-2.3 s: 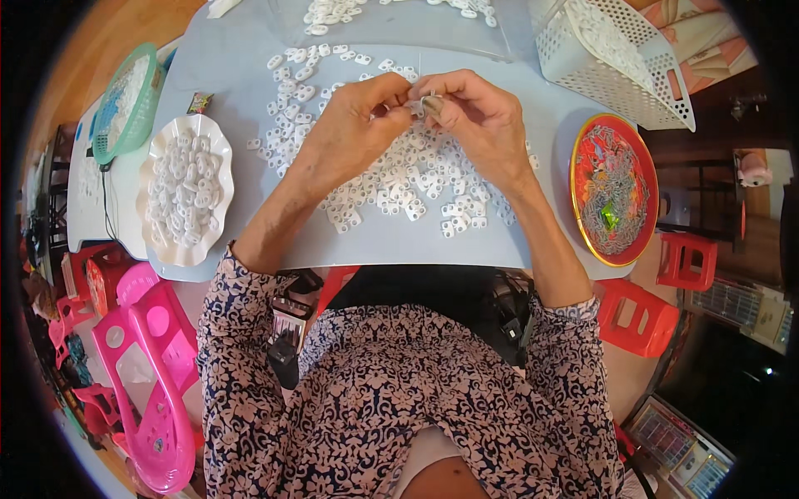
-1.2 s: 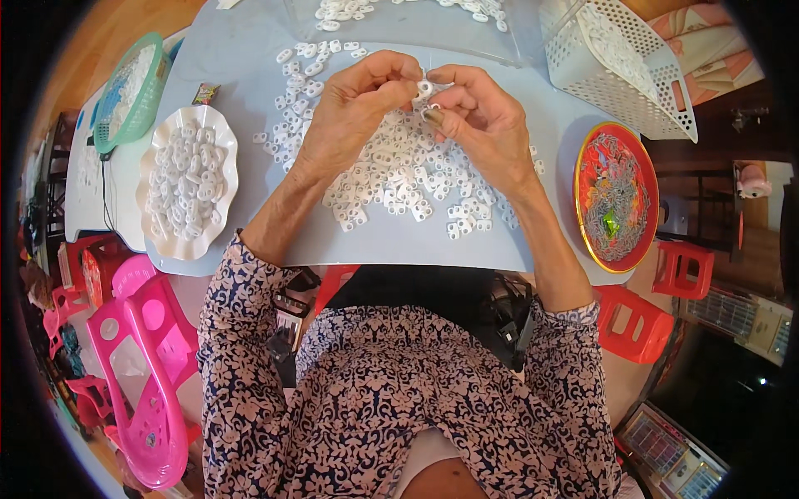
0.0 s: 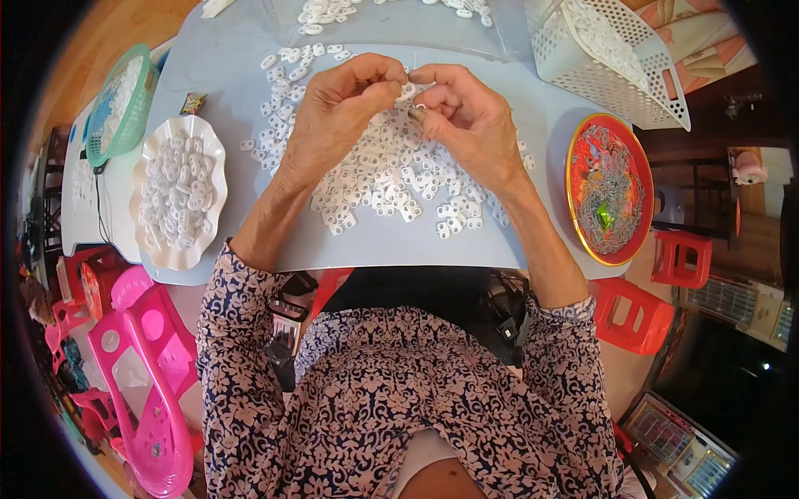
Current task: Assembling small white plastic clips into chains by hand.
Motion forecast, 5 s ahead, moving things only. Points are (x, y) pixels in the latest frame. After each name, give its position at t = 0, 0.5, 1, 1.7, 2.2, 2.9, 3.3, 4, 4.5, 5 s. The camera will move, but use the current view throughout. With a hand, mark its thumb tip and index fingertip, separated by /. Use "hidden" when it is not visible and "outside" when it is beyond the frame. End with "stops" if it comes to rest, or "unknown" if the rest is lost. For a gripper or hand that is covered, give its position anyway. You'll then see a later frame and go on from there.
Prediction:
white two-hole plastic piece: (407, 91) (410, 92) (416, 93) (415, 91) (417, 101) (423, 112) (422, 99) hidden hidden hidden
white plastic clip piece: hidden hidden hidden hidden hidden hidden hidden hidden (371, 118) (407, 93)
left hand: (391, 87)/(404, 80) (396, 87)/(406, 82) (402, 82)/(408, 89) (402, 87)/(400, 105) (406, 96)/(400, 112) (412, 104)/(403, 122) (407, 101)/(401, 113) (285, 32)/(310, 24) (329, 41)/(345, 49) (398, 98)/(396, 109)
right hand: (422, 115)/(415, 82) (423, 116)/(416, 81) (426, 112)/(423, 85) (420, 112)/(422, 79) (409, 124)/(416, 94) (412, 124)/(425, 108) (425, 112)/(416, 96) (494, 71)/(492, 55) (381, 121)/(374, 106) (421, 92)/(411, 88)

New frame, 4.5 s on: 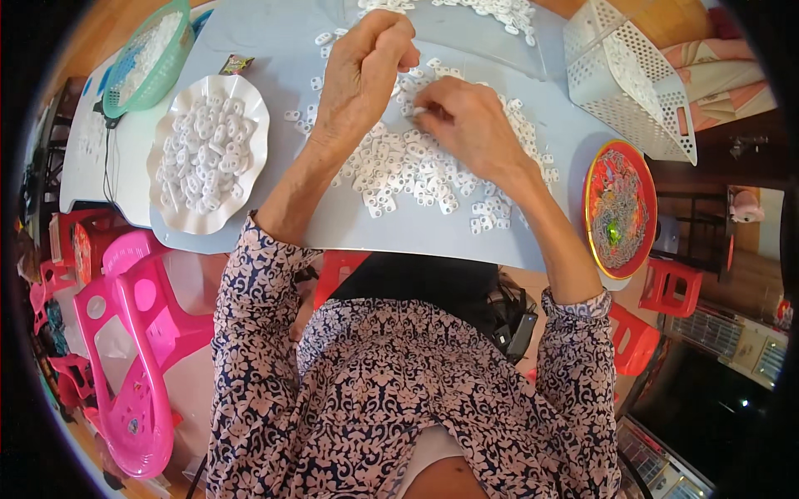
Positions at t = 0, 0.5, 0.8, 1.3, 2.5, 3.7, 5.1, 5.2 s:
white plastic clip piece: (417, 111) (456, 94) (456, 91) (465, 93) (463, 91) (431, 84) (460, 99) (461, 100)
small metal pin: hidden hidden hidden hidden hidden (605, 167) (472, 101) (473, 101)
left hand: (401, 30)/(410, 41) (449, 96)/(444, 107) (446, 86)/(451, 106) (454, 93)/(459, 104) (451, 94)/(455, 95) (424, 90)/(432, 79) (452, 101)/(462, 106) (452, 102)/(461, 106)
right hand: (427, 115)/(421, 100) (468, 95)/(458, 90) (478, 92)/(464, 88) (472, 99)/(465, 90) (472, 99)/(463, 85) (608, 173)/(611, 169) (475, 113)/(477, 95) (477, 112)/(479, 95)

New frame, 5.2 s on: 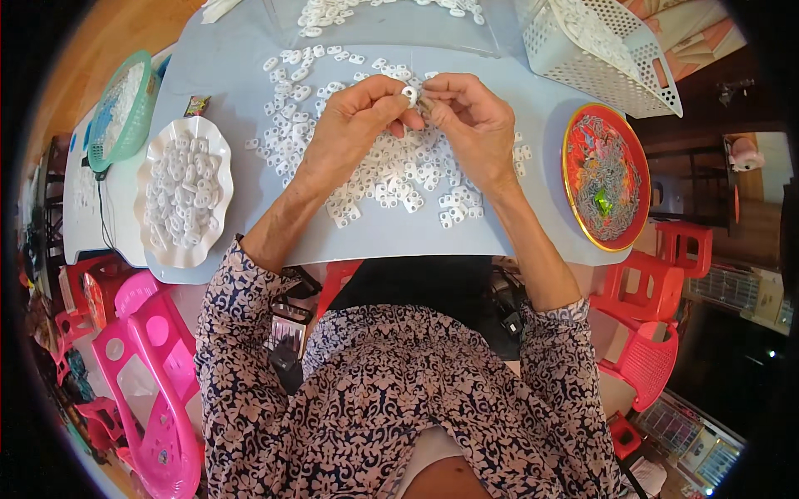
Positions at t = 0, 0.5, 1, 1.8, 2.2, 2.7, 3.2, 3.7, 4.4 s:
white plastic clip piece: (409, 95) (425, 98) (426, 100) (432, 97) (431, 99) (432, 100) (438, 100) (429, 101) (429, 107)
left hand: (400, 99)/(413, 101) (413, 113)/(418, 101) (415, 115)/(419, 115) (356, 76)/(357, 73) (361, 80)/(363, 79) (412, 99)/(421, 86) (417, 104)/(421, 88) (413, 96)/(417, 103) (414, 111)/(416, 128)
right hand: (428, 104)/(427, 86) (437, 109)/(431, 87) (432, 112)/(427, 92) (437, 99)/(434, 102) (433, 100)/(433, 105) (437, 105)/(434, 96) (441, 104)/(434, 93) (438, 105)/(429, 95) (440, 104)/(435, 87)

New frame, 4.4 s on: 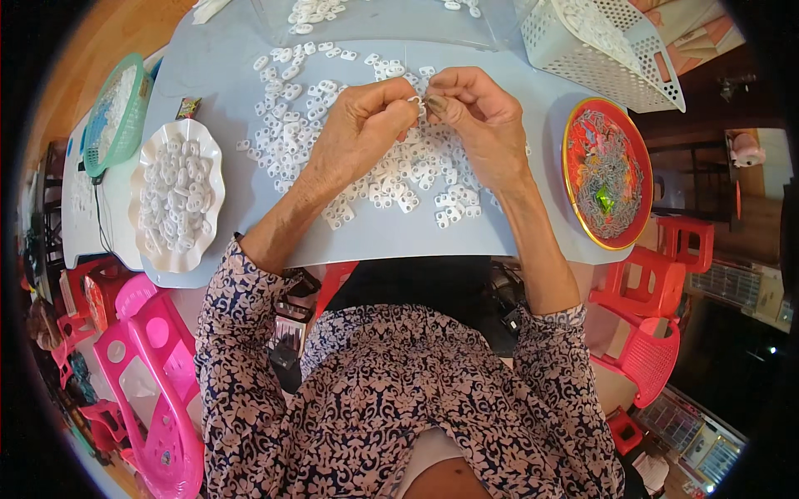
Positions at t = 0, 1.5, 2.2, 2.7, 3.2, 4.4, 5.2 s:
white plastic clip piece: (423, 104) (428, 103) (454, 83) (451, 81) (427, 100) (414, 112) (418, 105)
left hand: (408, 108)/(410, 125) (413, 113)/(411, 128) (379, 89)/(380, 83) (403, 122)/(401, 109) (396, 87)/(407, 96) (402, 91)/(408, 103) (403, 91)/(403, 116)
right hand: (434, 100)/(429, 83) (438, 94)/(431, 101) (454, 82)/(448, 81) (454, 81)/(447, 75) (434, 99)/(426, 85) (426, 118)/(418, 88) (420, 115)/(419, 84)

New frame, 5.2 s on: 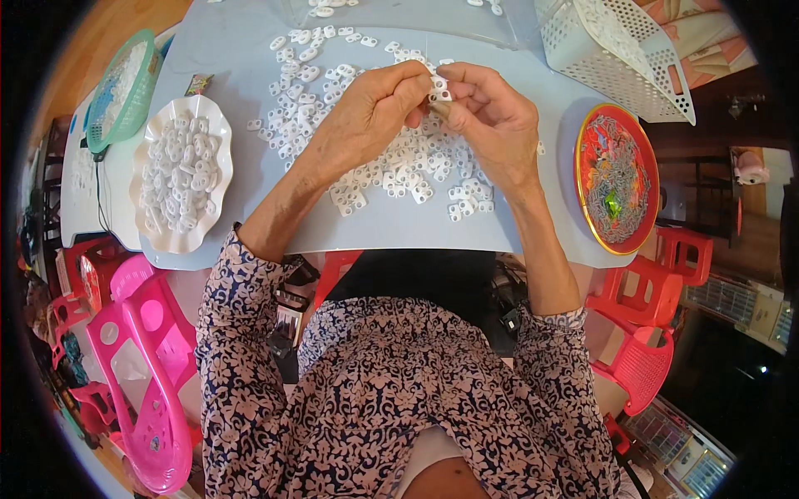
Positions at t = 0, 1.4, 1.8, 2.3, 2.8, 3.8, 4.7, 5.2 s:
white plastic clip piece: (439, 96) (444, 99) (440, 102) (443, 100) (439, 100) (444, 113) hidden hidden
white two-hole plastic piece: (438, 85) (444, 91) (443, 84) (445, 86) (439, 94) (444, 112) hidden hidden
left hand: (426, 80)/(423, 106) (425, 85)/(420, 106) (428, 82)/(429, 97) (426, 82)/(424, 100) (426, 84)/(421, 107) (428, 100)/(419, 122) (440, 109)/(436, 120) (461, 149)/(449, 145)
right hand: (441, 106)/(441, 75) (439, 109)/(440, 79) (437, 110)/(438, 71) (437, 110)/(442, 72) (428, 115)/(438, 85) (432, 125)/(447, 112) (600, 43)/(601, 31) (404, 55)/(397, 46)

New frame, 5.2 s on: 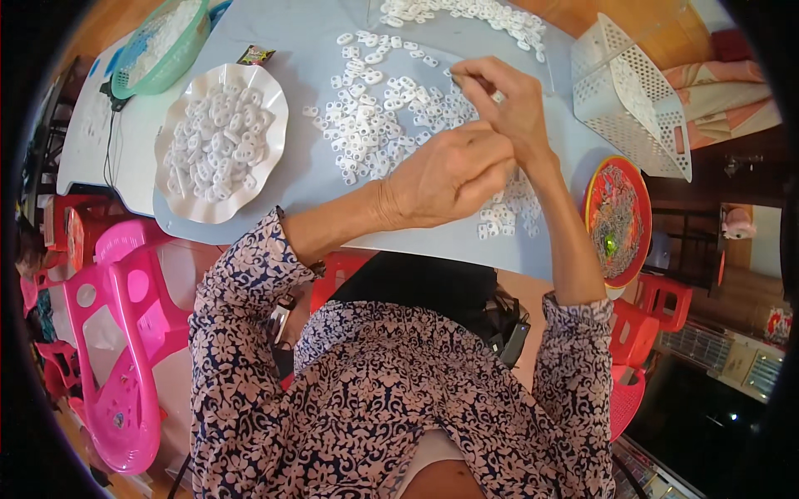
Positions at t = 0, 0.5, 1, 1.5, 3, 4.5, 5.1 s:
white plastic clip piece: hidden hidden hidden (393, 107) (486, 114) (483, 118) (489, 120)
left hand: (507, 176)/(497, 170) (502, 180)/(504, 180) (494, 193)/(492, 192) (504, 218)/(494, 209) (482, 116)/(479, 126) (479, 120)/(481, 127) (482, 115)/(485, 132)
right hand: (464, 82)/(459, 72) (440, 99)/(439, 89) (490, 103)/(491, 99) (408, 108)/(401, 94) (502, 122)/(493, 107) (494, 121)/(489, 118) (497, 126)/(491, 111)

